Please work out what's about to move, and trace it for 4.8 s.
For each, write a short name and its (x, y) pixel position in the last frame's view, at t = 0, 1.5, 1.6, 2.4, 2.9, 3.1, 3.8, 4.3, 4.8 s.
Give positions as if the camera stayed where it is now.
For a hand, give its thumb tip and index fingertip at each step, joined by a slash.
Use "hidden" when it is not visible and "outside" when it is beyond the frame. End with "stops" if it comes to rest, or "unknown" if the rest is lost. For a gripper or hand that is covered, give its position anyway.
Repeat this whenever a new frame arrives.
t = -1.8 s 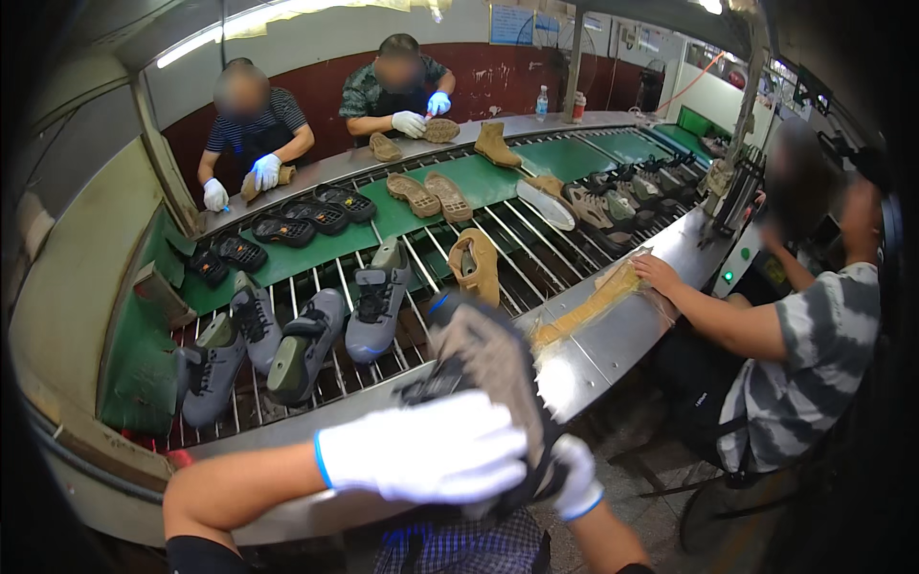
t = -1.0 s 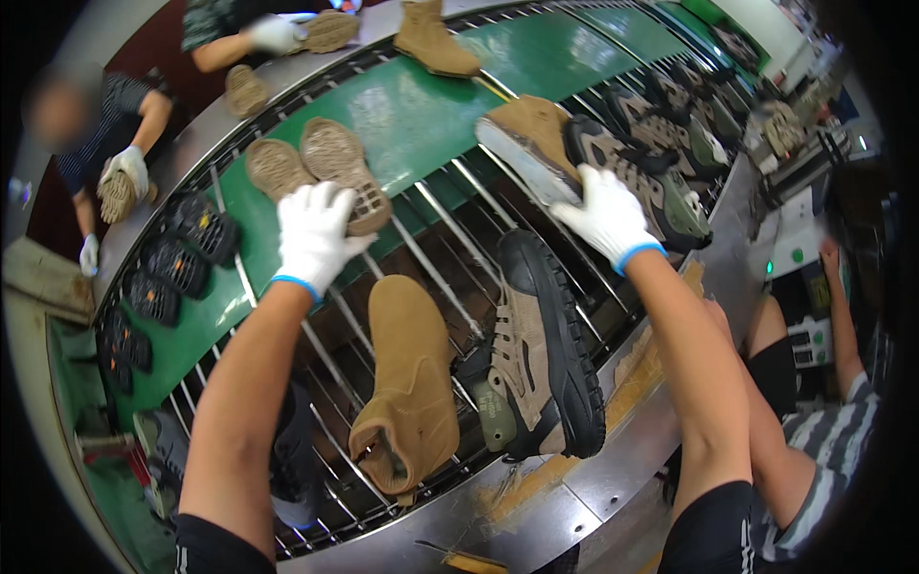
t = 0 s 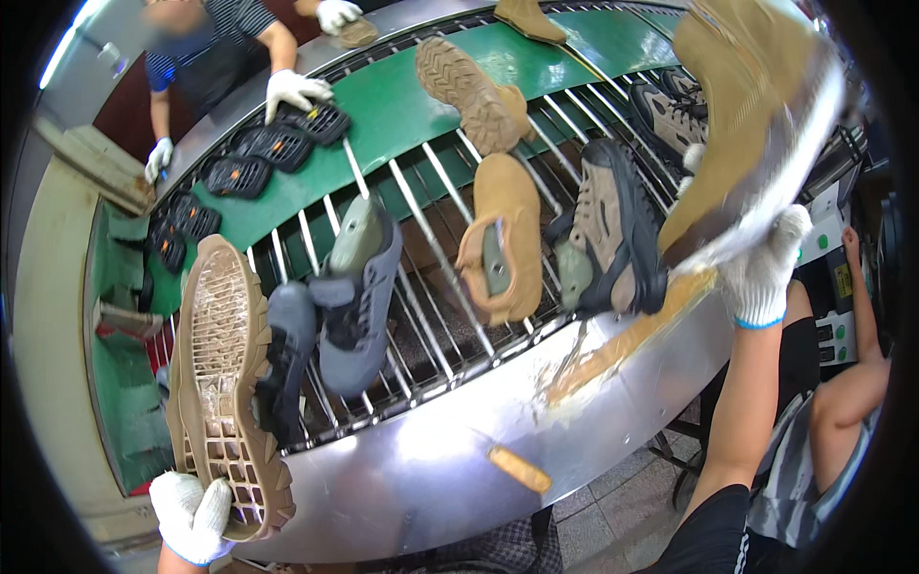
tan suede boot: (747, 129) (341, 545) (348, 546) (492, 518) (469, 566) (481, 570) outside outside outside
tan suede boot: (503, 237) (582, 283) (600, 343) (584, 402) stops
tan rubber sole: (225, 385) (240, 518) (240, 518) (270, 445) (351, 559) outside outside outside outside
tan rubber sole: (184, 409) (224, 512) stops
left hand: (237, 505)/(221, 484) (313, 560)/(323, 512) (316, 560)/(317, 510) (258, 412)/(223, 393) (308, 534)/(298, 501) (407, 563)/(398, 531) outside outside outside
right hand: (772, 210)/(718, 160) (621, 297)/(630, 250) (634, 358)/(654, 294) (511, 512)/(481, 499) (496, 565)/(431, 550) (503, 558)/(456, 547) (478, 572)/(454, 556) outside/(448, 559) outside/(440, 564)

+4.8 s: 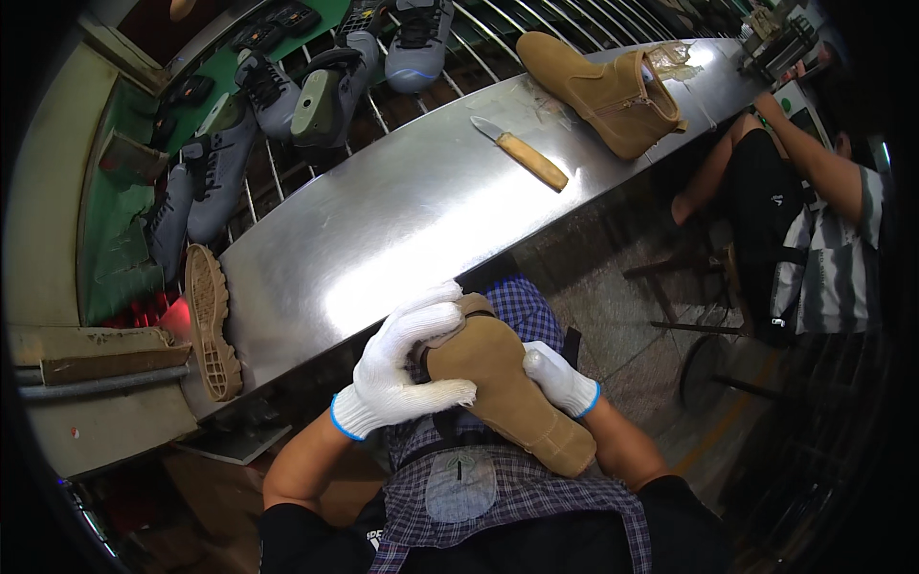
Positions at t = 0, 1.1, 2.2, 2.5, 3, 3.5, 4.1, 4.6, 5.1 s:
tan suede boot: (503, 390) (447, 400) (420, 411) (387, 400) (408, 388) (403, 386) (395, 377) (388, 397) (396, 415)
tan rubber sole: (462, 313) (374, 335) (340, 358) (354, 322) (374, 302) (366, 297) (356, 290) (340, 315) (336, 305)
left hand: (469, 397)/(455, 313) (411, 363)/(388, 323) (438, 436)/(362, 339) (361, 372)/(314, 277) (377, 353)/(372, 286) (374, 339)/(369, 276) (375, 321)/(353, 266) (352, 332)/(337, 277) (325, 294)/(343, 281)
right hand: (522, 356)/(485, 359) (440, 357)/(430, 274) (444, 346)/(415, 244) (377, 347)/(391, 289) (428, 304)/(407, 270) (408, 322)/(407, 285) (442, 373)/(409, 312) (358, 370)/(357, 287) (382, 386)/(347, 290)

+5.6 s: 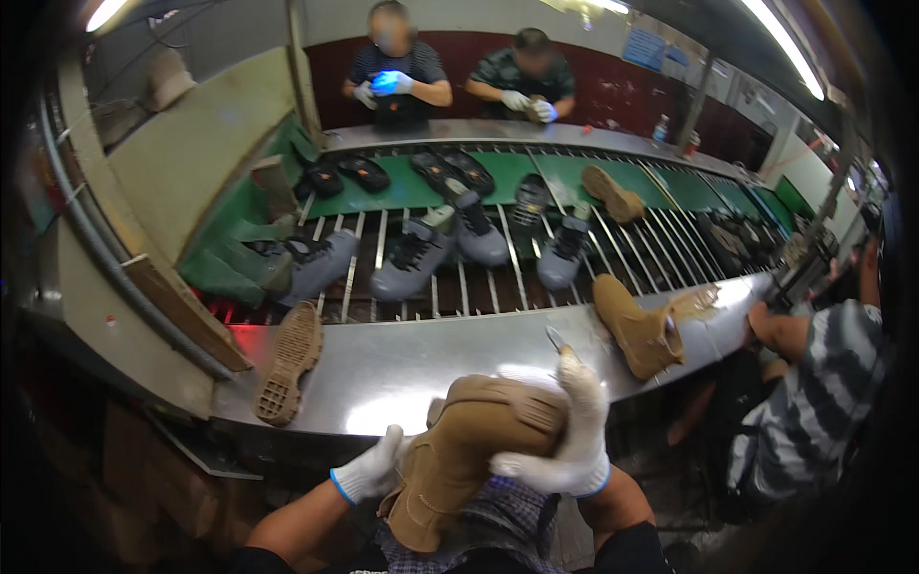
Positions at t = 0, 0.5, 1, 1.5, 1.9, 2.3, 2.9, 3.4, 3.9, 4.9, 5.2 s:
tan suede boot: (467, 452) (495, 388) (549, 376) (603, 393) (547, 350) (430, 398) (443, 387) (444, 377) (446, 373) (458, 368) (456, 378)
tan rubber sole: (510, 397) (533, 380) (574, 368) (506, 373) (465, 374) (434, 375) (453, 356) (454, 353) (455, 352) (476, 337) (481, 339)
knife with wooden handle: (563, 349) (563, 349) (563, 349) (563, 349) (563, 349) (563, 349) (476, 378) (443, 380) (420, 412) (479, 373) (514, 364)
left hand: (405, 423)/(443, 432) (483, 435)/(470, 361) (531, 428)/(508, 359) (576, 430)/(559, 367) (558, 371)/(514, 318) (402, 398)/(363, 407) (430, 414)/(406, 349) (434, 398)/(415, 347) (428, 396)/(411, 348) (450, 376)/(455, 322) (459, 384)/(457, 322)
right hand: (492, 468)/(552, 366) (525, 436)/(523, 340) (584, 394)/(566, 350) (609, 393)/(604, 376) (555, 290)/(555, 272) (607, 381)/(610, 357) (493, 399)/(508, 382) (448, 401)/(478, 386) (412, 438)/(437, 432) (482, 386)/(505, 378) (512, 379)/(527, 369)

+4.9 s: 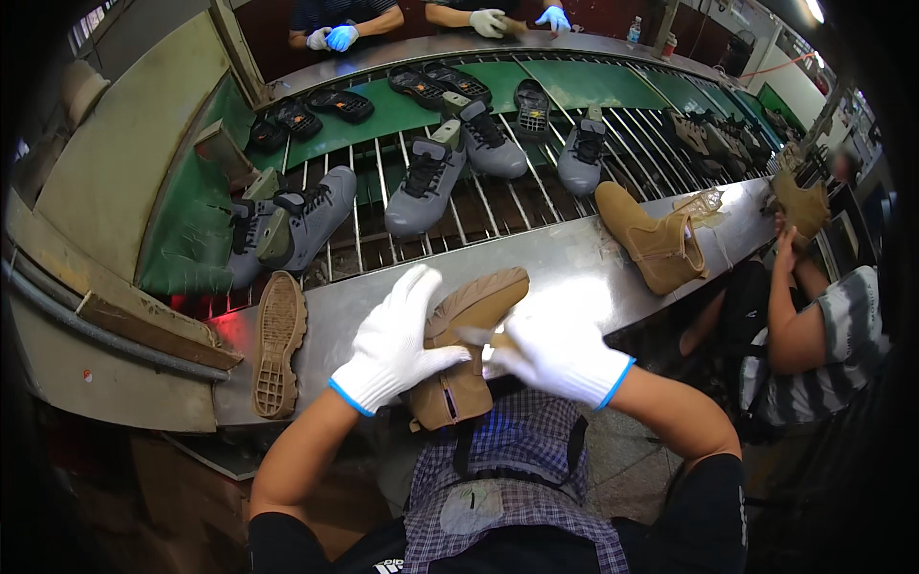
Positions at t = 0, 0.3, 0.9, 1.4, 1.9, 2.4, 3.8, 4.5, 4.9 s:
tan suede boot: (462, 337) (452, 356) (453, 342) (466, 348) (475, 352) (473, 358) (422, 354) (456, 355) (463, 344)
tan rubber sole: (474, 294) (478, 293) (453, 290) (443, 322) (460, 317) (476, 308) (437, 310) (416, 327) (416, 318)
knife with wooden handle: (491, 340) (523, 313) (538, 295) (475, 355) (473, 351) (525, 342) (544, 322) (437, 361) (445, 331)
left hand: (454, 349)/(443, 282) (468, 354)/(444, 280) (425, 376)/(421, 295) (419, 371)/(412, 312) (428, 368)/(434, 319) (453, 365)/(463, 301) (439, 308)/(447, 281) (395, 378)/(375, 312) (394, 370)/(381, 312)
right hand: (498, 353)/(520, 334) (526, 331)/(538, 312) (527, 308)/(525, 300) (483, 371)/(495, 344) (476, 367)/(485, 361) (520, 360)/(538, 346) (540, 342)/(556, 337) (457, 384)/(439, 340) (477, 348)/(440, 327)

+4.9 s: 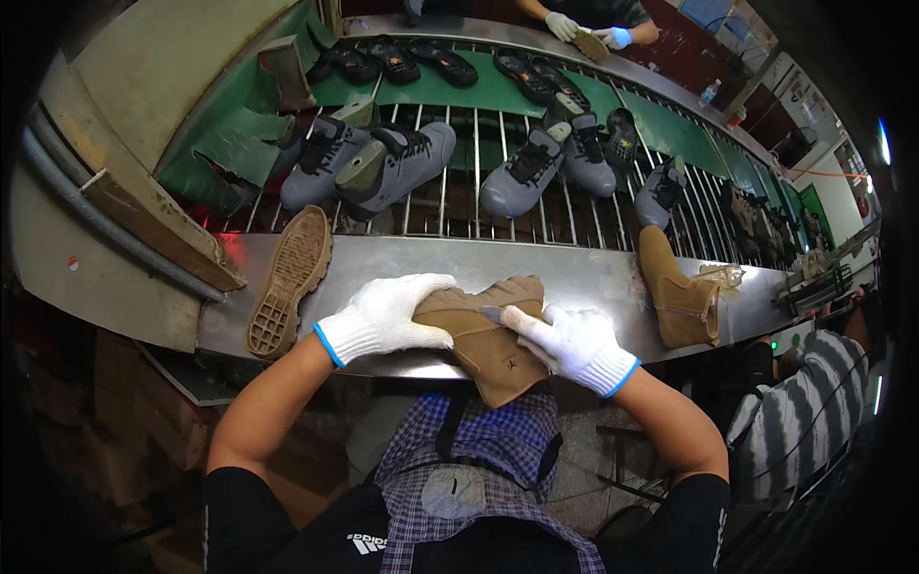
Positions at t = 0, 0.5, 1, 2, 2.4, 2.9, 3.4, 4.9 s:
tan suede boot: (488, 333) (487, 319) (449, 306) (714, 196) stops
tan suede boot: (676, 293) (676, 293) (676, 293) (674, 284) (705, 335) (534, 446) (543, 466) (520, 435)
tan rubber sole: (484, 297) (481, 300) (446, 277) hidden hidden hidden hidden hidden
tan rubber sole: (289, 281) (289, 281) (289, 281) (289, 281) (275, 266) (327, 302) (499, 413) (526, 344)
knife with wooden handle: (508, 319) (470, 346) (538, 306) (584, 319) stops
left hand: (448, 342)/(446, 280) (437, 350)/(439, 282) (412, 353)/(388, 272) (385, 214)/(383, 176) (272, 260)/(251, 227) (340, 218)/(355, 223) (489, 390)/(508, 350) (532, 403)/(552, 330)
right hand: (527, 343)/(504, 313) (475, 374)/(474, 334) (534, 333)/(546, 298) (665, 318)/(670, 304) (696, 369)/(671, 324) (566, 407)/(507, 398) (560, 436)/(518, 430) (532, 417)/(506, 389)

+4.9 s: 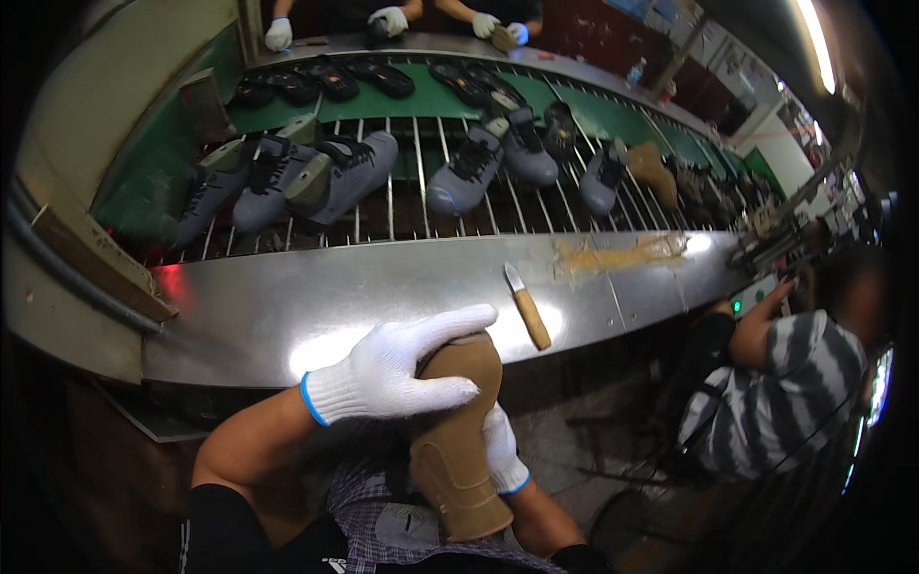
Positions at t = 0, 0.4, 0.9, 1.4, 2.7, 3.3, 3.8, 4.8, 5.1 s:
tan suede boot: (457, 433) (429, 463) (434, 479) (430, 479) (370, 449) (363, 449) (315, 439) (359, 321) (416, 308)
tan rubber sole: (448, 344) (413, 389) (447, 378) (441, 402) (388, 382) (356, 350) (330, 372) (377, 303) (438, 299)
left hand: (464, 401)/(476, 326) (420, 442)/(420, 356) (443, 387)/(453, 353) (428, 427)/(457, 373) (369, 353)/(374, 353) (336, 318)/(365, 328) (293, 335)/(322, 315) (387, 387)/(319, 299) (428, 377)/(362, 294)
right hand: (477, 413)/(451, 388) (462, 408)/(460, 346) (457, 438)/(463, 355) (478, 418)/(479, 361) (408, 417)/(417, 378) (363, 428)/(377, 362) (340, 437)/(388, 311) (408, 326)/(411, 277) (443, 301)/(438, 282)

